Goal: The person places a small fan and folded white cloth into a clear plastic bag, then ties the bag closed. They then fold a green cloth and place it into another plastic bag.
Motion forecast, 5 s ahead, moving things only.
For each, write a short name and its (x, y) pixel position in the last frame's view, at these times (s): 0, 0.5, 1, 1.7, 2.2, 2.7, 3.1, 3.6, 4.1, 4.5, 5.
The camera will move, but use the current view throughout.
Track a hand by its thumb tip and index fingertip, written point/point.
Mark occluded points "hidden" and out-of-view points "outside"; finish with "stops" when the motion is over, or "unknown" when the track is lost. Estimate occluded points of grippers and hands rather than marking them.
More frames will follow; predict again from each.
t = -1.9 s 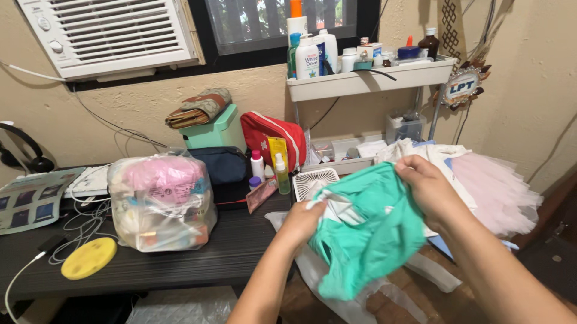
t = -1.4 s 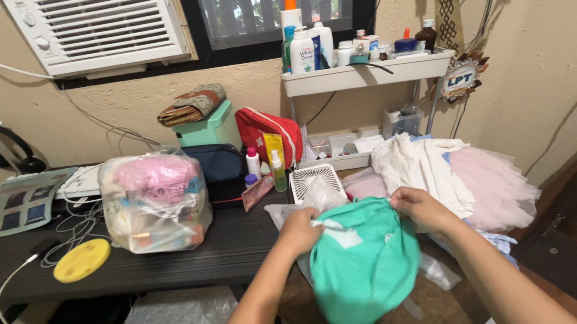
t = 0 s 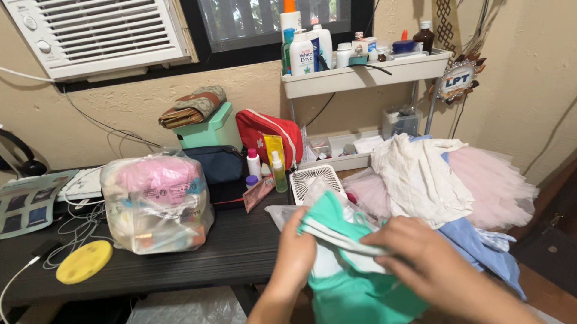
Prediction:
green and white garment: (353, 265) (351, 235) (337, 224) (384, 234) (363, 237) (309, 204) (330, 214) (430, 242) (418, 234) (362, 278) (358, 263)
translucent plastic bag: (284, 219) (284, 219) (284, 219) (284, 219) (284, 219) (284, 219) (284, 219) (324, 239) (338, 241) (380, 231) (322, 224)
left hand: (313, 223)/(315, 205) (319, 204)/(331, 194) (310, 224)/(310, 211) (360, 207)/(359, 191) (332, 212)/(353, 206) (308, 195)/(303, 185) (326, 197)/(316, 191) (372, 296)/(366, 281) (343, 273)/(355, 267) (356, 259)/(364, 238) (343, 253)/(355, 232)
right hand: (381, 263)/(368, 244) (358, 242)/(363, 211) (363, 247)/(357, 221) (389, 226)/(372, 221) (371, 228)/(358, 230) (322, 228)/(334, 181) (324, 220)/(317, 210) (423, 241)/(419, 240) (418, 254)/(419, 228) (365, 277)/(367, 253) (374, 269)/(360, 236)

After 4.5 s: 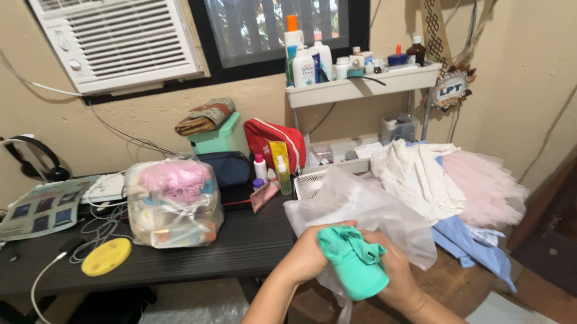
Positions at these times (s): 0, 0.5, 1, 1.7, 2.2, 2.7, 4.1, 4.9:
green and white garment: (353, 261) (353, 252) (314, 234) (338, 233) (362, 231) (353, 233) (345, 242) (345, 242)
translucent plastic bag: (365, 216) (318, 214) (347, 238) (361, 247) (378, 245) (367, 248) (372, 257) (372, 257)
white cloth: (417, 178) (417, 178) (417, 178) (417, 178) (417, 178) (409, 174) (296, 167) (269, 176)
left hand: (349, 246)/(357, 229) (338, 242)/(349, 224) (398, 290)/(422, 272) (383, 292)/(409, 270) (358, 223)/(346, 200) (351, 243)/(340, 216) (220, 112)/(224, 95) (197, 108)/(207, 95)
right hand: (357, 264)/(359, 241) (368, 260)/(355, 230) (353, 204)/(343, 195) (355, 261)/(338, 237) (402, 191)/(406, 191) (391, 208)/(393, 198) (369, 112)/(368, 94) (371, 108)/(368, 102)

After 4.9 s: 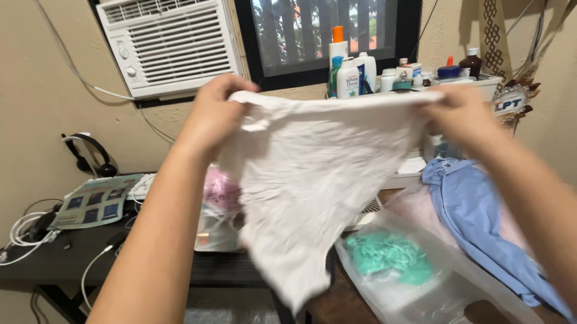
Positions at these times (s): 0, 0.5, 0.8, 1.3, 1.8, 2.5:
white cloth: (316, 180) (397, 265) (396, 255) (397, 252) (404, 258) (387, 260)
right hand: (425, 114)/(421, 108) (524, 295)/(506, 286) (460, 228)/(459, 227) (450, 228)/(447, 224) (436, 217)/(437, 199) (408, 254)/(397, 242)

